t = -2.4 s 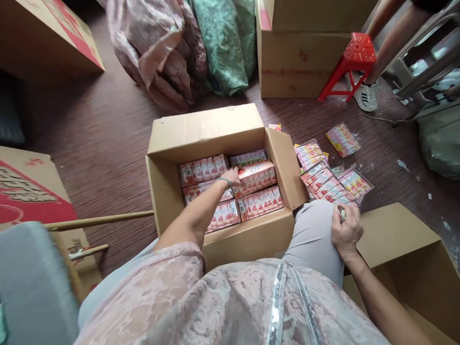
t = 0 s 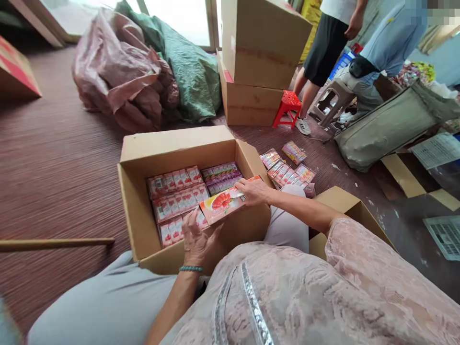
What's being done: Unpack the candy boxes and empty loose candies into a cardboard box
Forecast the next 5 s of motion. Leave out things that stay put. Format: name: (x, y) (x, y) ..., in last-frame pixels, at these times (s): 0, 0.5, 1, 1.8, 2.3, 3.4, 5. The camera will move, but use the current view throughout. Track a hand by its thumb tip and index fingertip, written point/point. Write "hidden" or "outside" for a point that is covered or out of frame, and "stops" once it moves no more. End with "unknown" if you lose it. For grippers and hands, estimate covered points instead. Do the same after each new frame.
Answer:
orange grapefruit candy box: (230, 200) (293, 146) (293, 162) stops
small box cutter: (236, 194) (256, 170) (270, 154) (259, 157) (258, 157) hidden (248, 196)
left hand: (217, 224)/(197, 210) (227, 227)/(221, 221) (234, 190)/(224, 197) unknown
right hand: (237, 202)/(237, 189) (288, 148)/(300, 145) (266, 155)/(269, 162) (253, 155)/(257, 161) (253, 157)/(256, 162) (239, 214)/(235, 216) (255, 191)/(250, 180)

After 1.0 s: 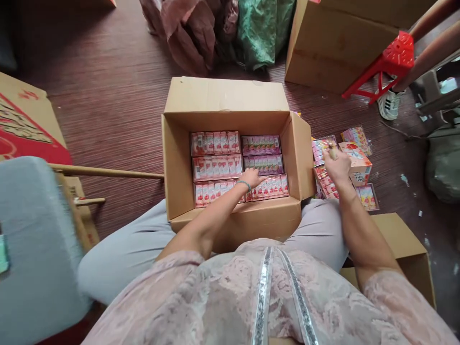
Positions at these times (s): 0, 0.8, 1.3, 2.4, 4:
orange grapefruit candy box: (267, 188) hidden hidden (271, 198) (260, 183)
small box cutter: (332, 151) (315, 150) (313, 150) hidden (286, 207)
right hand: (326, 151)/(325, 160) (309, 146)/(309, 154) (307, 148)/(308, 155) (269, 230)/(263, 224) (296, 206)/(294, 187)

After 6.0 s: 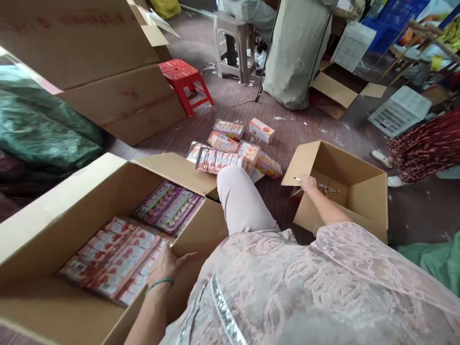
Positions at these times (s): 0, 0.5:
smaller cardboard box with loose candies: (341, 192) (318, 186)
right hand: (302, 180)/(300, 181) (222, 168)/(225, 174)

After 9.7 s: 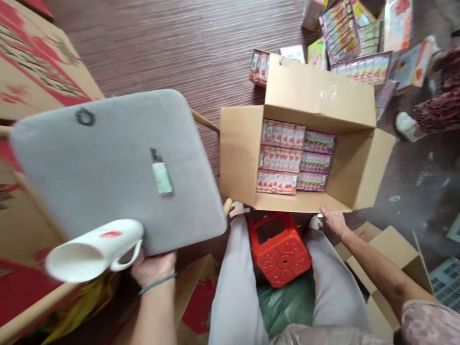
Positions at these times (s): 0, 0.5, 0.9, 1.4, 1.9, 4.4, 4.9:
large open cardboard carton of candy boxes: (305, 144) (298, 153) (300, 156) (298, 157) (306, 157) (314, 161) (314, 161)
wooden chair with gray seat: (122, 172) (187, 141) stops
small box cutter: (320, 216) (334, 207) (331, 211) (332, 204) (331, 183) (373, 174) (375, 178)
left hand: (146, 243)/(148, 227) (294, 212)/(282, 209) (289, 182)/(275, 176) (280, 185)/(274, 184) (280, 179)/(277, 176) unknown
right hand: (325, 214)/(322, 213) (341, 205)/(334, 205) (339, 208)/(332, 208) (332, 211)/(335, 209) (330, 188)/(330, 187) (369, 177)/(365, 175) unknown

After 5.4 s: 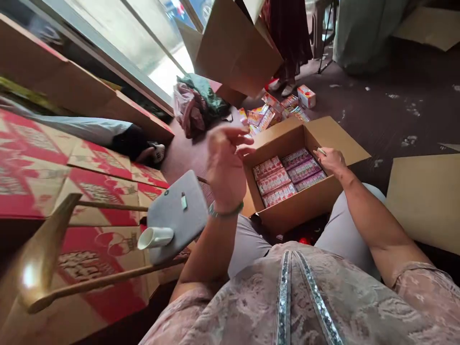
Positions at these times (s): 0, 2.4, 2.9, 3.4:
red and white strawberry candy box: (273, 181) (269, 177) (267, 188) (263, 180)
small box cutter: (321, 153) (304, 158) (292, 159) (294, 144)
left hand: (228, 142)/(248, 143) (288, 187)/(289, 168) (265, 187)/(261, 184) (259, 190)/(258, 179)
right hand: (315, 151)/(317, 156) (300, 157)/(304, 161) (294, 161)/(293, 164) (297, 148)/(292, 146)

